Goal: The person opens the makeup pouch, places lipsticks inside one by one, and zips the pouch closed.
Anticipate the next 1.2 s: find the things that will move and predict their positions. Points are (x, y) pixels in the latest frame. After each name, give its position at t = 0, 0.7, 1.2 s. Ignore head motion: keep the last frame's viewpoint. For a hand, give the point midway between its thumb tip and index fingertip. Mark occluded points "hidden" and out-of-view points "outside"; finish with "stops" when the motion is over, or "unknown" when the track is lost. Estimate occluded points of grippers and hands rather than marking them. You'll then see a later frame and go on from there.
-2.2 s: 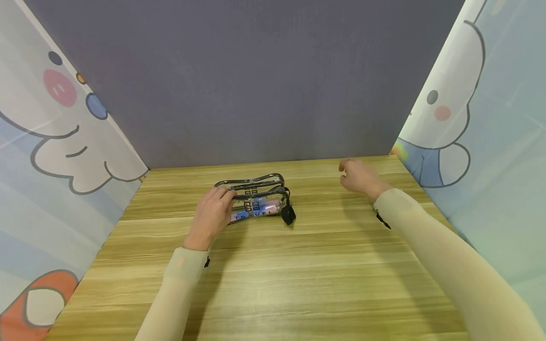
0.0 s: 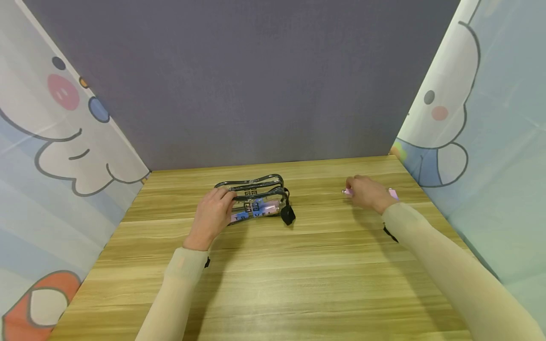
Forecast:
pink and blue lipstick: (351, 193) (336, 174) (315, 163)
right hand: (354, 194) (338, 175) (316, 165)

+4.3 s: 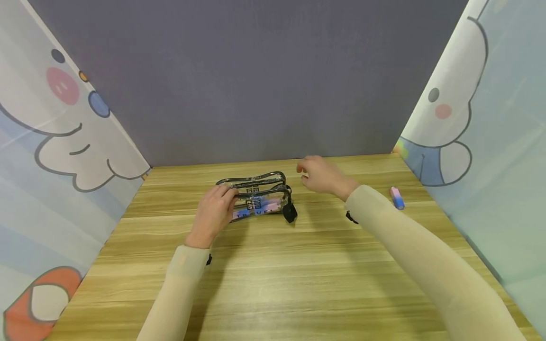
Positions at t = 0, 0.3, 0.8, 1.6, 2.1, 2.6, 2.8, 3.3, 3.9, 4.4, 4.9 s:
pink and blue lipstick: (398, 198) hidden hidden (397, 201) (393, 198) (369, 195) (361, 193) (344, 188) (333, 174) (316, 167) (293, 168)
right hand: (300, 176) (326, 177) (364, 183) (402, 193) (395, 197) (371, 195) (361, 194) (347, 190) (336, 174) (317, 168) (293, 169)

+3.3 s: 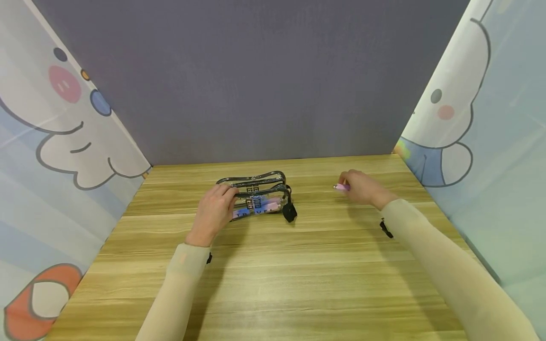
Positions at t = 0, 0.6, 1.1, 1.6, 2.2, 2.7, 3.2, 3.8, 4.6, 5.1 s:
pink and blue lipstick: (343, 188) (332, 173) (315, 166) (293, 167) (268, 171) (261, 182) (257, 185) hidden hidden hidden
right hand: (346, 189) (335, 174) (317, 167) (293, 168) (266, 171) (259, 184) (254, 186) (263, 181) (272, 193) (282, 192)

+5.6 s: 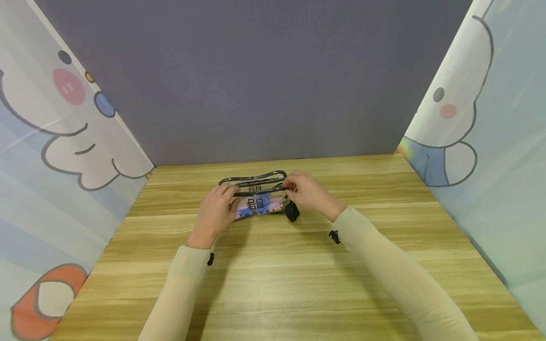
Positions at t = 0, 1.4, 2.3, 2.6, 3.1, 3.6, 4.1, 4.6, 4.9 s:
clear makeup pouch with black trim: (256, 195) (253, 196) (253, 196) (254, 196) (254, 196) (254, 195) (256, 197) (266, 199) (272, 199)
left hand: (236, 197) (210, 202) (215, 205) (214, 206) (215, 206) (213, 205) (212, 200) (223, 199) (228, 199)
right hand: (283, 193) (250, 192) (229, 197) (229, 197) (229, 195) (228, 195) (230, 199) (243, 201) (250, 201)

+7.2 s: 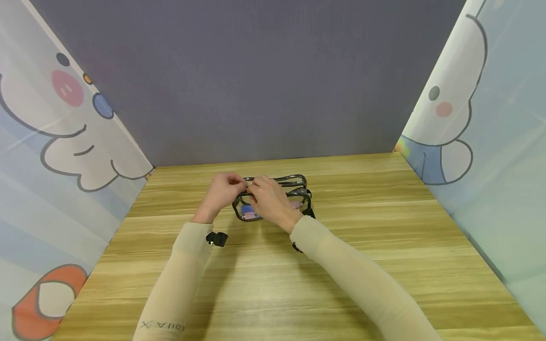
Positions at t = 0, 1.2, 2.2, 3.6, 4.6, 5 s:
left hand: (243, 185) (244, 186) (250, 185) (265, 184) (248, 196) (247, 195)
right hand: (247, 196) (262, 199) (278, 197) (282, 195) (282, 195) (270, 185)

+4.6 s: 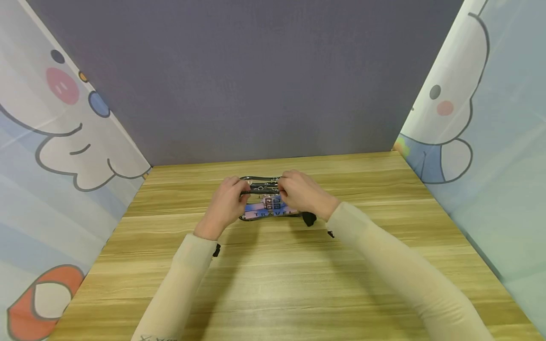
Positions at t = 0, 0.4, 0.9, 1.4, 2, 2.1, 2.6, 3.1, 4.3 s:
left hand: (247, 196) (246, 195) (245, 195) (245, 195) (246, 195) (246, 195) (246, 194) (246, 194) (274, 196)
right hand: (282, 194) (269, 185) (256, 189) (260, 188) (263, 189) (263, 188) (268, 186) (281, 185) (287, 186)

